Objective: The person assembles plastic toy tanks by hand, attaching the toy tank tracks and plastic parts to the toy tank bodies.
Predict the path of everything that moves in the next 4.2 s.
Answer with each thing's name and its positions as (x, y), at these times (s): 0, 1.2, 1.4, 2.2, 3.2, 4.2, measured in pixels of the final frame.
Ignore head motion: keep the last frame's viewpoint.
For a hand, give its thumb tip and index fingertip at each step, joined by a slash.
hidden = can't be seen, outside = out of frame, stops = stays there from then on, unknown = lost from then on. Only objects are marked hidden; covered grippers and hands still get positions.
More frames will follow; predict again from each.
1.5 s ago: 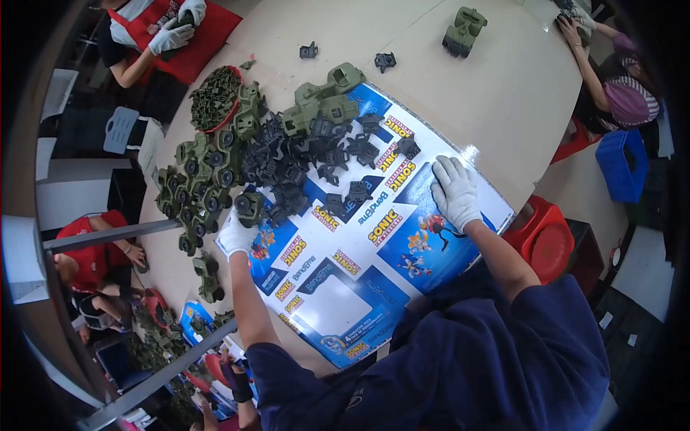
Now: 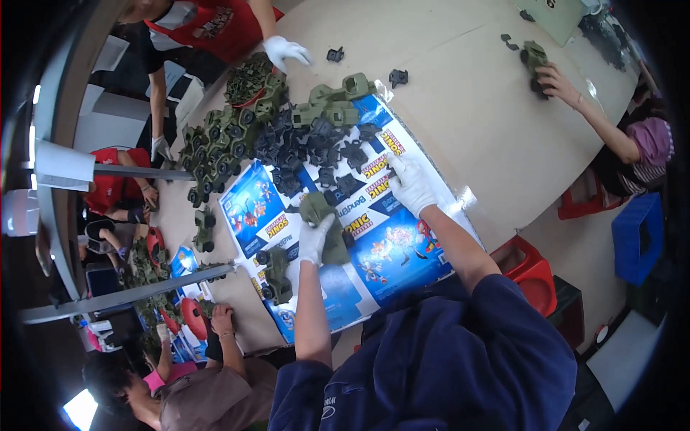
green toy vehicle: (323, 227) (355, 268) (357, 269) (367, 269) (370, 271) (371, 264)
black plastic part: hidden (409, 183) (398, 181) (388, 212) (388, 156) (408, 207)
left hand: (332, 217)/(324, 209) (364, 260)/(350, 247) (366, 262)/(347, 247) (374, 262)/(351, 244) (381, 266)/(356, 250) (379, 259)/(353, 246)
right hand: (397, 177)/(390, 158) (410, 185)/(407, 172) (401, 181)/(398, 169) (392, 225)/(390, 198) (385, 166)/(383, 153) (408, 197)/(418, 180)

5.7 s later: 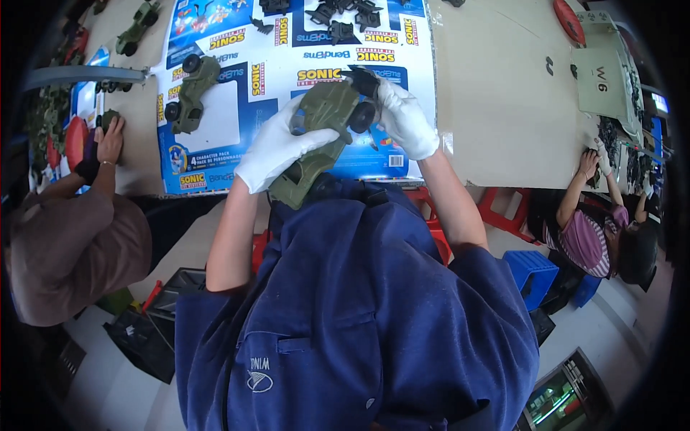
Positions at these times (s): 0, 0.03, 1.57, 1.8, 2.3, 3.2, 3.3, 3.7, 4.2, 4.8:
green toy vehicle: (318, 136) (320, 140) (366, 151) (386, 184) (487, 202) (547, 61) (547, 61) (547, 61) hidden hidden
green toy vehicle: (193, 93) (193, 93) (193, 93) (193, 93) (193, 93) (253, 81) (268, 93) (294, 100) (294, 86) (262, 114)
black plastic part: (363, 80) (365, 85) (365, 94) (356, 112) hidden hidden hidden hidden hidden hidden
black plastic part: hidden hidden hidden hidden hidden (372, 21) (364, 18) (403, 41) (374, 88) (383, 84)
left hand: (332, 133)/(319, 97) (335, 135)/(320, 98) (325, 116)/(319, 91) (302, 114)/(320, 81) (306, 114)/(313, 101) (263, 96)/(233, 83) (282, 99)/(254, 87) (304, 104)/(281, 89) (293, 105)/(278, 86) (268, 106)/(238, 85)
right hand: (383, 82)/(363, 77) (385, 84)/(361, 76) (345, 129)/(349, 68) (339, 149)/(342, 86) (324, 134)/(348, 94) (372, 30)/(387, 15) (358, 28)/(372, 10) (391, 48)/(400, 41) (385, 102)/(386, 78) (396, 80)/(409, 76)

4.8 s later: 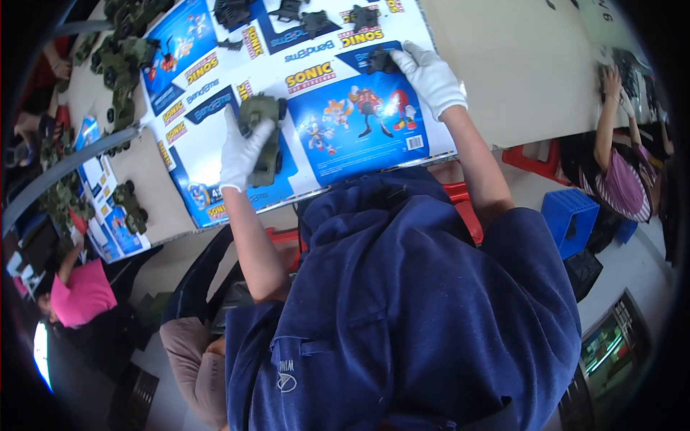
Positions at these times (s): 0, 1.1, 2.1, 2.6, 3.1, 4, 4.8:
green toy vehicle: (262, 135) (352, 161) (364, 175) (356, 162) (499, 2) (499, 2) hidden
black plastic part: (381, 61) (375, 93) (361, 107) hidden hidden hidden hidden
left hand: (267, 120)/(230, 106) (374, 154)/(325, 104) (351, 129)/(339, 94) (342, 105)/(347, 100) (243, 65)/(206, 66) (189, 8)/(181, 8) outside
right hand: (393, 55)/(406, 44) (401, 104)/(373, 77) (362, 189)/(374, 70) (357, 119)/(361, 93) (428, 73)/(446, 54) outside outside

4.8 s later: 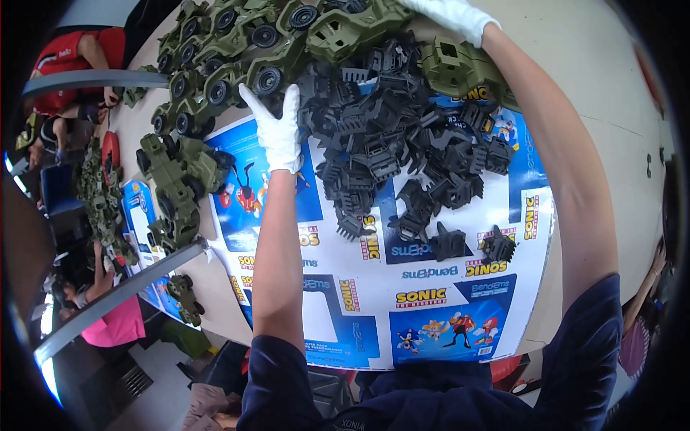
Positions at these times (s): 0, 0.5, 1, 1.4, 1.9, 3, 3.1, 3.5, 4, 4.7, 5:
green toy vehicle: (278, 56) (275, 45) (269, 53) (248, 141) (291, 219) (287, 256) stops
green toy body shell: (464, 70) (464, 70) (464, 70) (486, 85) hidden hidden (482, 28) (482, 28) hidden hidden hidden
pile of black plastic parts: (388, 135) (388, 135) (388, 135) (388, 135) (388, 135) (388, 135) (388, 135) (388, 135) (388, 135) (420, 227) (420, 258)
black plastic part: hidden hidden hidden hidden hidden (324, 71) (324, 71) (324, 71) (327, 105) hidden hidden
left hand: (297, 87)/(241, 86) (296, 72)/(236, 59) (261, 82)/(237, 72) (240, 184)/(223, 171) (300, 263)/(275, 243) (316, 72)/(292, 63) (330, 30)/(289, 19) (334, 37)/(302, 36) (347, 105)/(335, 86) (389, 159)/(376, 124) (344, 209)/(322, 172)
right hand: outside/(408, 2) (384, 49)/(398, 4) outside (526, 120)/(516, 62) (417, 12)/outside (412, 45)/(424, 33) (403, 46)/(426, 26) (409, 65)/(409, 41) (359, 17)/(358, 1) (411, 161)/(424, 115) (479, 176)/(487, 142)

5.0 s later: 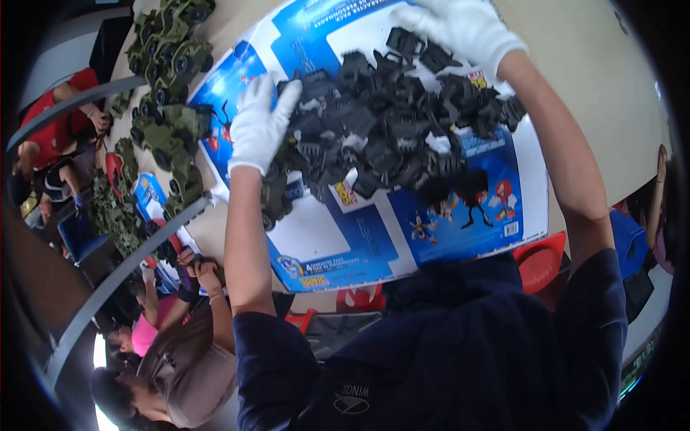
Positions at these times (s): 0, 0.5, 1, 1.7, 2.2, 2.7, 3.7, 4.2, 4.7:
green toy vehicle: (275, 192) (293, 177) (319, 220) (312, 230) (381, 265) (388, 275) (446, 275) (461, 281) (464, 289)
black plastic part: hidden hidden hidden (347, 184) (327, 209) (350, 203) (458, 219) (452, 234) (460, 262)
pile of black plastic parts: (388, 121) (400, 142) (408, 144) stops
left hand: (303, 99)/(280, 81) (297, 182)/(263, 151) (331, 246)/(301, 238) (327, 251)/(302, 245) (364, 275)/(345, 269) (397, 276)/(381, 251) (472, 294)/(454, 251) (464, 307)/(442, 237) (449, 279)/(452, 259)
right hand: (400, 21)/(406, 2) (496, 90)/(498, 66) (473, 181)/(478, 153) (390, 211)/(372, 195) (335, 215)/(317, 200) (371, 228)/(343, 200) (488, 253)/(458, 209) (467, 290)/(456, 228) (462, 298)/(469, 253)

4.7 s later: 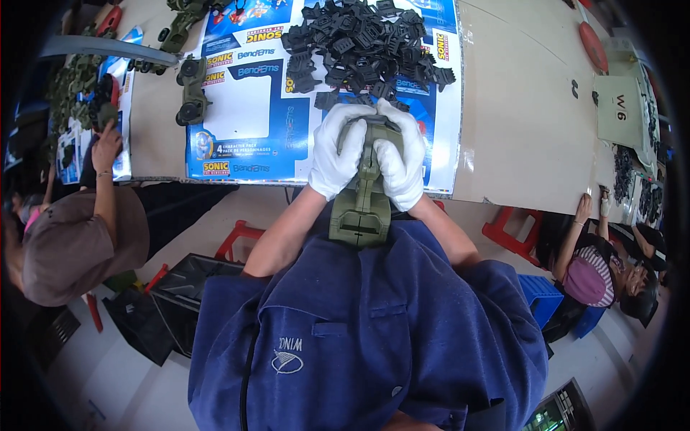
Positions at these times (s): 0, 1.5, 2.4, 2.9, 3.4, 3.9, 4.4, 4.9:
green toy vehicle: (367, 181) (330, 163) (333, 203) (406, 137) (527, 127) (527, 127) hidden hidden
green toy vehicle: (192, 89) (192, 89) (192, 89) (192, 89) (195, 82) (283, 153) (298, 136) (278, 146)
black plastic part: (374, 119) (388, 161) (394, 204) (416, 127) hidden hidden hidden hidden
black plastic part: hidden (396, 111) (396, 111) (396, 111) (396, 111) (393, 111) (419, 129) (421, 136)
left hand: (363, 123)/(369, 111) (366, 184)/(355, 116) (365, 204)/(377, 184) (424, 166)/(400, 101) (208, 88)/(179, 93) (280, 160)/(280, 147) (311, 159)/(270, 125) (283, 156)/(304, 162)
right hand: (371, 144)/(385, 106) (393, 170)/(401, 169) (386, 221)/(405, 231) (399, 187)/(416, 131) (498, 126)/(489, 118) (397, 125)/(406, 101) (419, 140)/(428, 114) (418, 147)/(429, 123)

